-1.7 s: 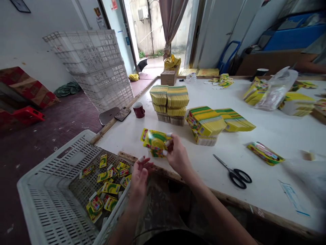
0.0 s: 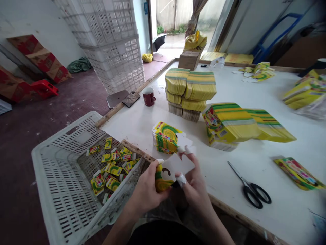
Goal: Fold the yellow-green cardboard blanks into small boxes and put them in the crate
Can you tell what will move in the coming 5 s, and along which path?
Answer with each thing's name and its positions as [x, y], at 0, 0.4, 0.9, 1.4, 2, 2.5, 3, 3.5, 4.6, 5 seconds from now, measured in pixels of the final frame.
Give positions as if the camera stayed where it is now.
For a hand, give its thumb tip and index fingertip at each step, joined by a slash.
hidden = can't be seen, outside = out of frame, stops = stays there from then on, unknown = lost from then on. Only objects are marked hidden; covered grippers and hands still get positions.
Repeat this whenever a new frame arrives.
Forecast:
yellow-green cardboard box blank: [166, 176] [165, 180] [160, 175] [164, 173] hidden hidden hidden hidden hidden hidden
yellow-green cardboard box blank: [170, 134] [170, 134] [170, 134] [170, 134] [168, 133] [166, 135] [146, 167] [150, 166] [167, 177] [168, 182]
left hand: [169, 186]/[164, 161] [166, 189]/[167, 168] [161, 184]/[160, 164] [163, 183]/[161, 162] [131, 163]/[122, 149] [161, 172]/[158, 157] [142, 164]/[147, 152] [141, 170]/[151, 159] [168, 186]/[165, 164] [165, 189]/[167, 170]
right hand: [174, 171]/[179, 152] [164, 180]/[159, 162] [168, 181]/[161, 168] [167, 177]/[170, 153] [179, 144]/[175, 132] [177, 147]/[177, 133] [157, 177]/[164, 163] [156, 182]/[159, 167] [168, 171]/[164, 160] [173, 174]/[161, 162]

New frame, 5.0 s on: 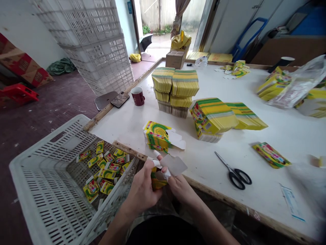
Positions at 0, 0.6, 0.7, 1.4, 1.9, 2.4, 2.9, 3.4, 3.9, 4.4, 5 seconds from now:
yellow-green cardboard box blank: [160, 176] [156, 174] [158, 167] [155, 170] [123, 159] hidden hidden hidden hidden hidden hidden
yellow-green cardboard box blank: [161, 132] [161, 132] [161, 132] [161, 132] [161, 132] [158, 130] [141, 167] [147, 181] [159, 174] [161, 181] [155, 179]
left hand: [159, 184]/[159, 165] [158, 178]/[155, 157] [153, 176]/[150, 157] [154, 177]/[150, 160] [128, 167]/[117, 152] [152, 174]/[147, 155] [135, 172]/[148, 159] [139, 191]/[142, 153] [161, 184]/[154, 161] [161, 189]/[159, 168] [158, 183]/[159, 167]
right hand: [163, 167]/[152, 159] [161, 176]/[153, 158] [164, 169]/[159, 152] [159, 173]/[162, 150] [163, 152]/[165, 139] [168, 143]/[168, 130] [148, 181]/[151, 164] [162, 177]/[151, 180] [171, 159]/[161, 148] [165, 175]/[152, 164] [156, 183]/[152, 159]

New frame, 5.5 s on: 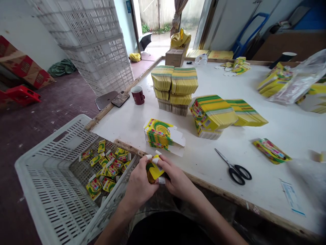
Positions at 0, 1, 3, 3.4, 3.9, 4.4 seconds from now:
yellow-green cardboard box blank: [154, 170] [115, 157] hidden hidden hidden hidden
yellow-green cardboard box blank: [162, 129] [162, 129] [154, 161] [144, 190] [163, 180] [162, 173]
left hand: [155, 178]/[150, 158] [127, 162]/[110, 146] [149, 163]/[149, 154] [145, 200]/[144, 155] [170, 192]/[158, 166] [164, 179]/[158, 171]
right hand: [159, 177]/[152, 164] [164, 148]/[167, 134] [157, 172]/[154, 160] [159, 186]/[149, 188] [161, 167]/[160, 153] [168, 164]/[150, 161]

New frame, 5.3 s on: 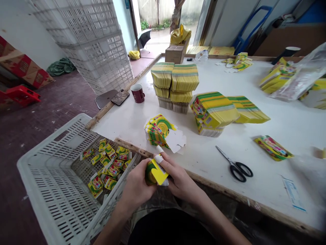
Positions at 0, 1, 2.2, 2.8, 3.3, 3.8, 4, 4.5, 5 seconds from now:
yellow-green cardboard box blank: [156, 172] [111, 158] hidden hidden hidden hidden hidden hidden hidden
yellow-green cardboard box blank: [162, 127] [163, 124] [135, 159] [149, 174] [157, 165] [157, 166] [157, 170] [153, 164] [155, 163]
left hand: [156, 179]/[154, 162] [121, 160]/[101, 147] unknown
right hand: [158, 178]/[154, 156] [170, 141]/[171, 132] [144, 178]/[145, 159] [163, 168]/[153, 174] [162, 159]/[155, 148] [160, 160]/[157, 152] [159, 163]/[153, 154] [159, 169]/[153, 154] [158, 171]/[159, 150]

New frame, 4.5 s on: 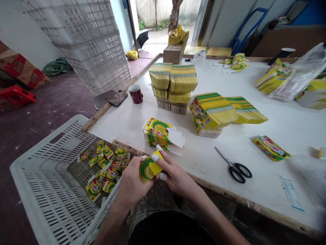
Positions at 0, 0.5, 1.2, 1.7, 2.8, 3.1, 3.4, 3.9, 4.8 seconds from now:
yellow-green cardboard box blank: [161, 129] [161, 129] [159, 127] [126, 164] [143, 171] [153, 169] [160, 172] [157, 170] [155, 167]
left hand: [153, 173]/[147, 160] [155, 174]/[149, 158] [140, 168]/[134, 156] [112, 162]/[134, 151] [114, 159]/[130, 146] [157, 185]/[153, 161] [162, 180]/[154, 157] [158, 178]/[153, 156] [154, 176]/[151, 160]
right hand: [157, 172]/[151, 156] [157, 174]/[157, 152] [169, 138]/[166, 127] [139, 188]/[141, 162] [161, 171]/[154, 171] [157, 172]/[154, 162] [160, 161]/[156, 152] [159, 172]/[153, 155] [160, 171]/[158, 151]

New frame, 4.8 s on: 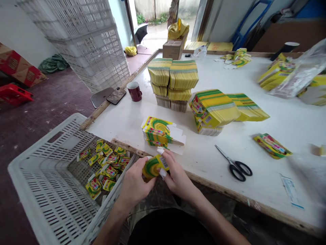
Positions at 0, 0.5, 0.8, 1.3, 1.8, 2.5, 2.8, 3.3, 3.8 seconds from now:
yellow-green cardboard box blank: [161, 128] [158, 128] [155, 130] [140, 163] [145, 183] [160, 177] [159, 169] [155, 171] hidden
left hand: [154, 175]/[151, 159] [122, 168]/[110, 154] [150, 173]/[145, 151] [130, 169]/[141, 156] [129, 189]/[133, 147] [161, 185]/[158, 166] [156, 177]/[151, 156] [156, 179]/[152, 161] [123, 159]/[99, 147]
right hand: [159, 170]/[157, 150] [172, 136]/[167, 125] [165, 143]/[165, 128] [147, 176]/[148, 160] [167, 173]/[154, 177] [157, 173]/[152, 158] [163, 167]/[154, 155] [159, 182]/[155, 170] [165, 144]/[168, 130]

